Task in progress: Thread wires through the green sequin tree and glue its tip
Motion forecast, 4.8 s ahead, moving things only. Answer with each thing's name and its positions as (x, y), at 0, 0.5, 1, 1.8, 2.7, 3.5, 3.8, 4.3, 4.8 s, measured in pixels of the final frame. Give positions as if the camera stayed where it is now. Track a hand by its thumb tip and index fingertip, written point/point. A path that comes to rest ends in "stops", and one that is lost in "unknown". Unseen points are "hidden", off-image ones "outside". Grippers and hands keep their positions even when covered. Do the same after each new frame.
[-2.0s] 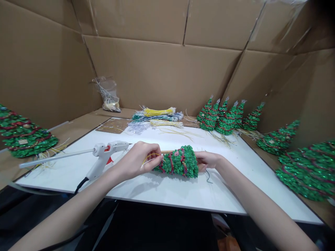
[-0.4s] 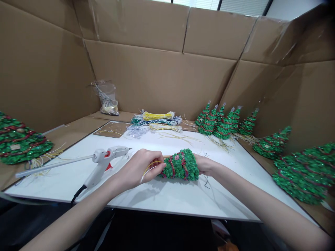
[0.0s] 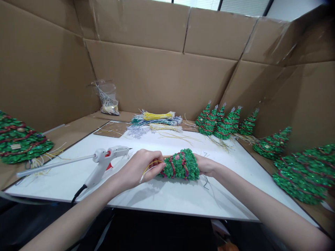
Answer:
thin yellow wire: (149, 168) (149, 168) (148, 167) (152, 161) (158, 158) (160, 155) (160, 155) (155, 152) (159, 149)
left hand: (164, 166)/(160, 170) (164, 165)/(160, 170) (166, 165)/(161, 170) (164, 163)/(161, 168) (164, 164)/(158, 167) (168, 162)/(157, 168) (168, 160)/(157, 167) (166, 158)/(164, 160) (164, 158)/(162, 160)

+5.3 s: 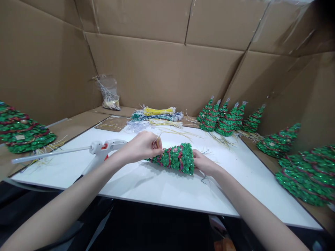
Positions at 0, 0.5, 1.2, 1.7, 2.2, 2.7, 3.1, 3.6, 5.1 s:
thin yellow wire: (156, 142) (159, 146) (155, 146) (159, 144) (159, 141) (163, 141) (164, 143) (165, 144) (203, 152)
left hand: (162, 153)/(159, 154) (159, 152)/(154, 156) (161, 152)/(155, 157) (163, 153)/(160, 155) (164, 150)/(157, 152) (167, 148)/(164, 150) (166, 150)/(163, 152) (170, 149)/(165, 151) (202, 150)/(201, 150)
right hand: (181, 162)/(181, 163) (182, 163)/(182, 164) (184, 161)/(186, 163) (184, 162)/(189, 164) (190, 159)/(191, 162) (189, 159)/(189, 163) (193, 159)/(193, 163) (198, 153)/(207, 161) (199, 154)/(197, 153)

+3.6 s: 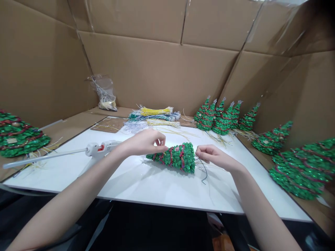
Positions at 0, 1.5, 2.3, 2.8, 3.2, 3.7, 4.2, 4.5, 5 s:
thin yellow wire: (163, 144) (200, 151) (202, 147) (202, 151) stops
left hand: (167, 149)/(162, 151) (198, 149)/(198, 149) (205, 147)/(201, 147) (181, 141)/(182, 142) (166, 149)/(167, 153) (167, 150)/(165, 152) (168, 148)/(166, 151) (166, 143)/(163, 148) (171, 146)/(165, 153)
right hand: (195, 152)/(204, 160) (196, 153)/(194, 152) (197, 148)/(194, 151) (196, 148)/(195, 151) (198, 148)/(197, 153) (198, 149)/(199, 155) (198, 149)/(199, 156) (199, 149)/(199, 155) (201, 148)/(201, 156)

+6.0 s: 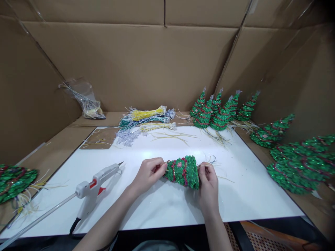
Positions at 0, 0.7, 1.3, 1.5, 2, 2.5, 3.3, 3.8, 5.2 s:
left hand: (166, 164)/(161, 174) (166, 164)/(162, 175) (167, 166)/(161, 175) (167, 167)/(162, 176) (167, 167)/(163, 175) (168, 171)/(166, 173) (167, 170)/(171, 169) (165, 166)/(168, 172) (165, 169)/(174, 172)
right hand: (201, 164)/(200, 167) (197, 167)/(193, 173) (204, 164)/(196, 168) stops

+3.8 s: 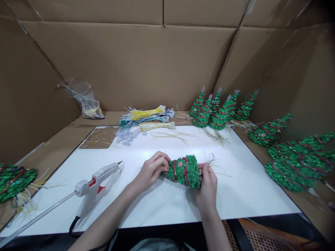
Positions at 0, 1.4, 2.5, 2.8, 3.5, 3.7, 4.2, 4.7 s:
left hand: (164, 165)/(167, 171) (164, 168)/(173, 171) (163, 171)/(168, 176) (164, 171)/(171, 175) (166, 174)/(172, 176) (162, 171)/(170, 178) (162, 172)/(169, 180) (164, 174)/(169, 179)

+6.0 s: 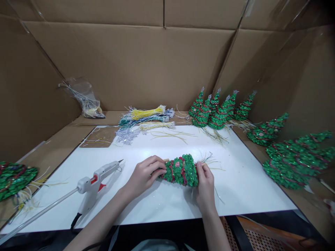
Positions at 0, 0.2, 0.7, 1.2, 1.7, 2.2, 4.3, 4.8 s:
left hand: (163, 169)/(166, 172) (163, 168)/(165, 170) (157, 164)/(162, 169) (159, 167)/(162, 167) (160, 168)/(159, 170) (162, 169)/(158, 173) unknown
right hand: (198, 162)/(195, 169) (194, 163)/(194, 171) (188, 172)/(191, 177) (187, 172)/(187, 179) (187, 173)/(187, 178) (188, 173)/(190, 177) (188, 177)/(191, 179) (189, 176)/(191, 179)

